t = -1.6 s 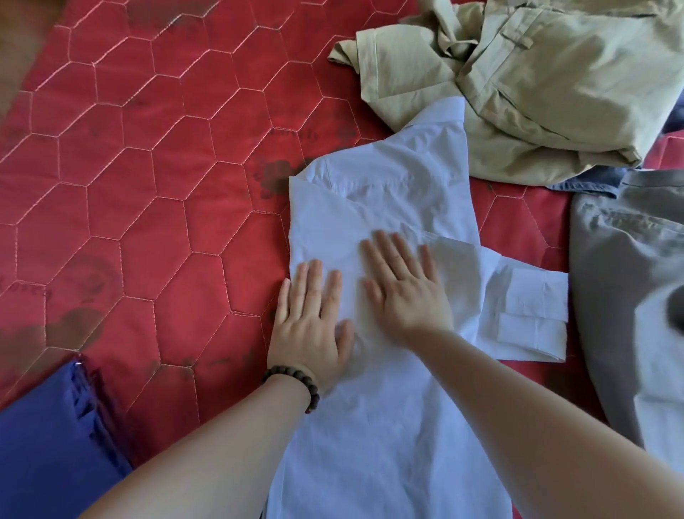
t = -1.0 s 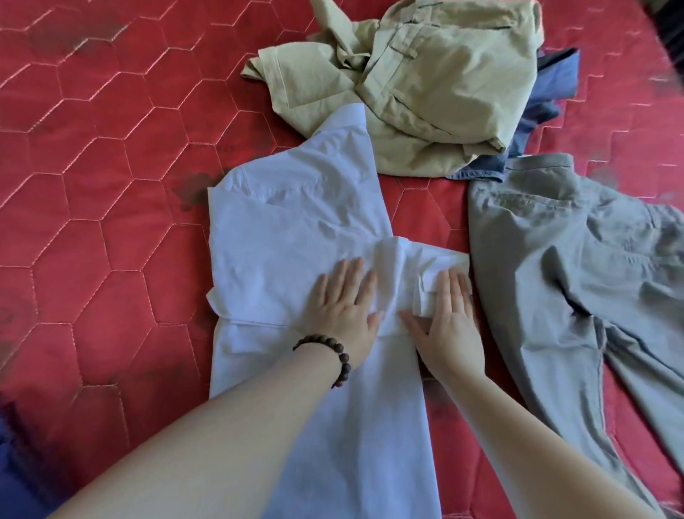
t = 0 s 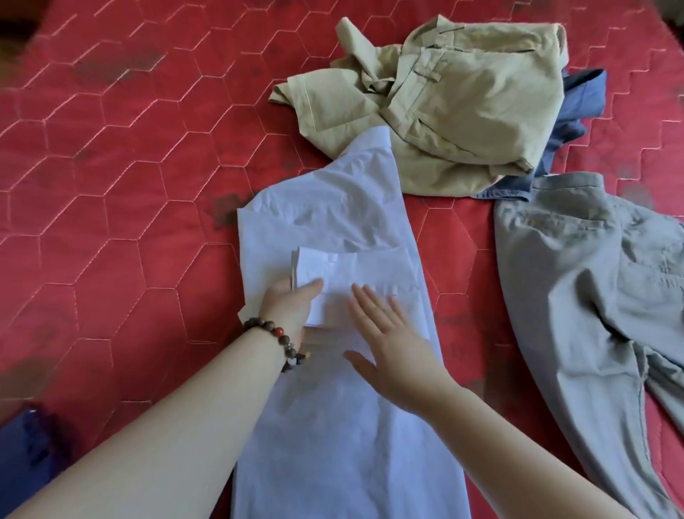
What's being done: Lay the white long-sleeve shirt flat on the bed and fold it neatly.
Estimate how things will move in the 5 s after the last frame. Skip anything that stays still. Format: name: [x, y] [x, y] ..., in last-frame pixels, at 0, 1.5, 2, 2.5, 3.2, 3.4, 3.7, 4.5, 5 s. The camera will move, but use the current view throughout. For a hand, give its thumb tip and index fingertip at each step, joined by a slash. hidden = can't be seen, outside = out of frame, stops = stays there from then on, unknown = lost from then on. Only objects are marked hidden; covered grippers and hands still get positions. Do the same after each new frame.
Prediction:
white long-sleeve shirt: [342, 337] [342, 344] [340, 340] [335, 338] [329, 342] [332, 340] [327, 340] [323, 337] [330, 347]
left hand: [323, 279]/[324, 279] [265, 320]/[271, 270] [248, 317]/[261, 274] [260, 326]/[258, 277] [256, 320]/[275, 270] [269, 323]/[282, 278] [269, 289]/[265, 268] [284, 288]/[285, 259] [292, 312]/[274, 270]
right hand: [346, 346]/[350, 289] [421, 301]/[401, 259] [414, 312]/[388, 270] [404, 313]/[377, 270] [398, 312]/[374, 271] [399, 314]/[372, 267] [367, 318]/[369, 272] [310, 291]/[300, 257] [384, 293]/[401, 261]

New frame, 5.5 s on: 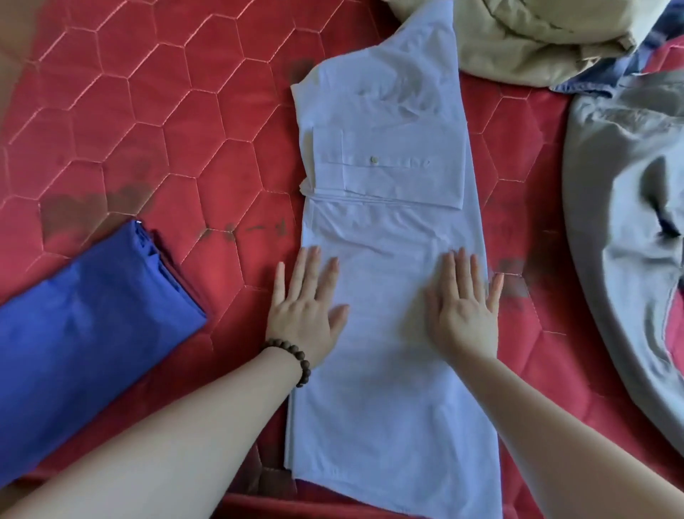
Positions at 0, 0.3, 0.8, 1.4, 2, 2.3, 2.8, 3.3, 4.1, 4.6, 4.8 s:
white long-sleeve shirt: [390, 251] [392, 258] [393, 262] [376, 262] [365, 326] [365, 326] [363, 304] [362, 289] [363, 273] [368, 278] [366, 272]
left hand: [343, 305]/[331, 260] [341, 395]/[348, 347] [282, 366]/[339, 353] [282, 329]/[288, 342] [268, 402]/[266, 415] [283, 327]/[277, 342] [271, 239]/[274, 247] [277, 206]/[278, 207] [330, 227]/[335, 213] [348, 253]/[342, 208] [348, 244]/[344, 200]
right hand: [431, 288]/[452, 254] [404, 390]/[404, 347] [497, 412]/[445, 368] [443, 344]/[431, 356] [442, 421]/[434, 424] [448, 356]/[445, 355] [450, 243]/[451, 248] [454, 206]/[453, 215] [369, 211]/[371, 185] [376, 206]/[390, 172] [384, 204]/[401, 171]

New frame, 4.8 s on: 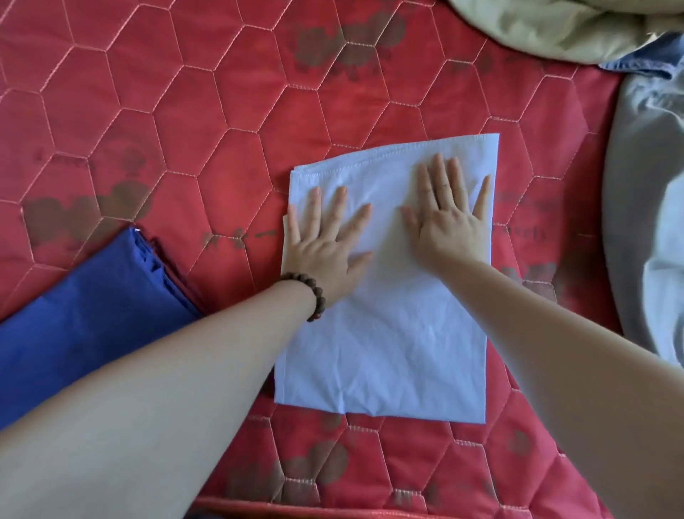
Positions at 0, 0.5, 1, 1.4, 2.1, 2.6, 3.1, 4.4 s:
white long-sleeve shirt: [387, 280] [387, 274] [387, 281] [386, 282] [380, 299] [385, 306] [428, 301] [370, 310]
left hand: [368, 250]/[364, 201] [286, 377]/[309, 334] [357, 395]/[360, 346] [312, 390]/[339, 341] [380, 354]/[386, 294] [414, 290]/[394, 225] [426, 246]/[435, 205] [261, 322]/[293, 296]
right hand: [408, 206]/[427, 167] [401, 381]/[405, 335] [369, 407]/[362, 358] [434, 407]/[413, 356] [438, 327]/[487, 306] [453, 294]/[486, 320] [476, 273]/[513, 245] [345, 416]/[344, 395]

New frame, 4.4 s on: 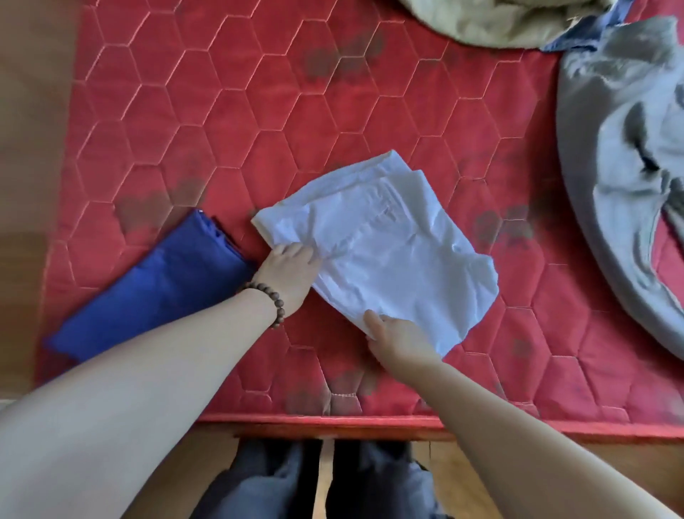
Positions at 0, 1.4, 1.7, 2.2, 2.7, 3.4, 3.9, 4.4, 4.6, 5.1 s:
white long-sleeve shirt: [383, 251] [370, 246] [374, 250] [373, 252] [376, 260] [362, 277] [362, 264] [362, 252] stops
left hand: [301, 268]/[322, 249] [417, 334]/[409, 275] [419, 332]/[410, 276] [412, 320]/[403, 273] [349, 272]/[326, 236] [307, 194]/[301, 158] [303, 162]/[316, 153] [313, 168]/[302, 161] [309, 159]/[304, 154] [297, 156]/[293, 146]
right hand: [373, 336]/[370, 323] [454, 313]/[464, 300] [495, 312]/[486, 309] [473, 308]/[473, 293] [443, 245]/[461, 212] [377, 207]/[388, 179] [330, 172]/[338, 168] [333, 167]/[340, 170] [330, 164]/[338, 166] [338, 166]/[339, 163]

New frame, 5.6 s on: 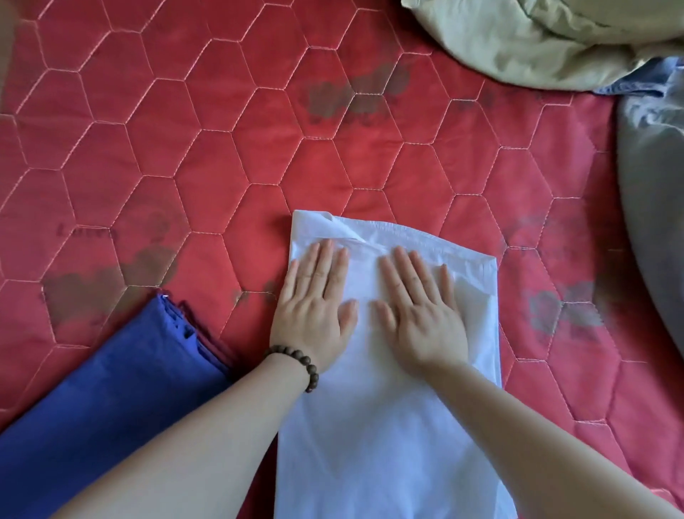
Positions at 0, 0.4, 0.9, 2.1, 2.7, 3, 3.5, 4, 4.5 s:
white long-sleeve shirt: [387, 375] [390, 374] [393, 375] [417, 399] [417, 398] [416, 388] [411, 385] [406, 382] [400, 378]
left hand: [349, 299]/[338, 255] [364, 385]/[363, 333] [293, 413]/[331, 377] [317, 416]/[330, 404] [306, 382]/[293, 425] [307, 365]/[297, 402] [373, 363]/[381, 319] [463, 463]/[454, 378] [451, 461]/[459, 387]
right hand: [382, 299]/[389, 260] [397, 386]/[392, 336] [492, 441]/[493, 390] [503, 436]/[494, 441] [515, 428]/[534, 475] [520, 420]/[514, 446] [387, 394]/[385, 348] [531, 461]/[559, 439] [495, 465]/[515, 475]

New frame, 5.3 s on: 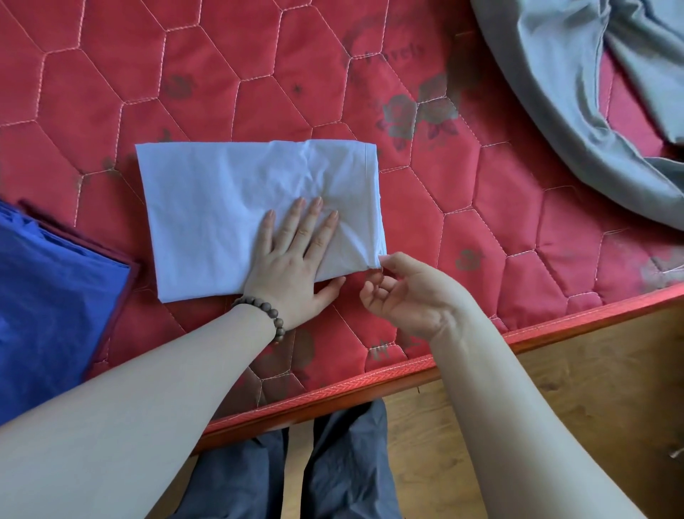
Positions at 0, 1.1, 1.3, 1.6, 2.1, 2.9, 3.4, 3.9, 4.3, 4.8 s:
white long-sleeve shirt: [262, 214] [273, 215] [271, 214] [274, 214] [91, 266] outside outside outside outside outside
folded blue garment: [45, 305] [45, 305] [45, 305] [45, 305] [45, 305] [45, 305] [45, 305] outside outside hidden
left hand: [341, 276]/[328, 210] [245, 212]/[225, 160] [229, 205]/[182, 160] [216, 204]/[179, 161] outside outside outside outside outside outside
right hand: [367, 264]/[374, 264] [283, 211]/[286, 169] [326, 205]/[346, 165] [325, 212]/[349, 173] [191, 206]/[171, 156] outside [19, 302]/outside [15, 295]/[0, 241] outside outside

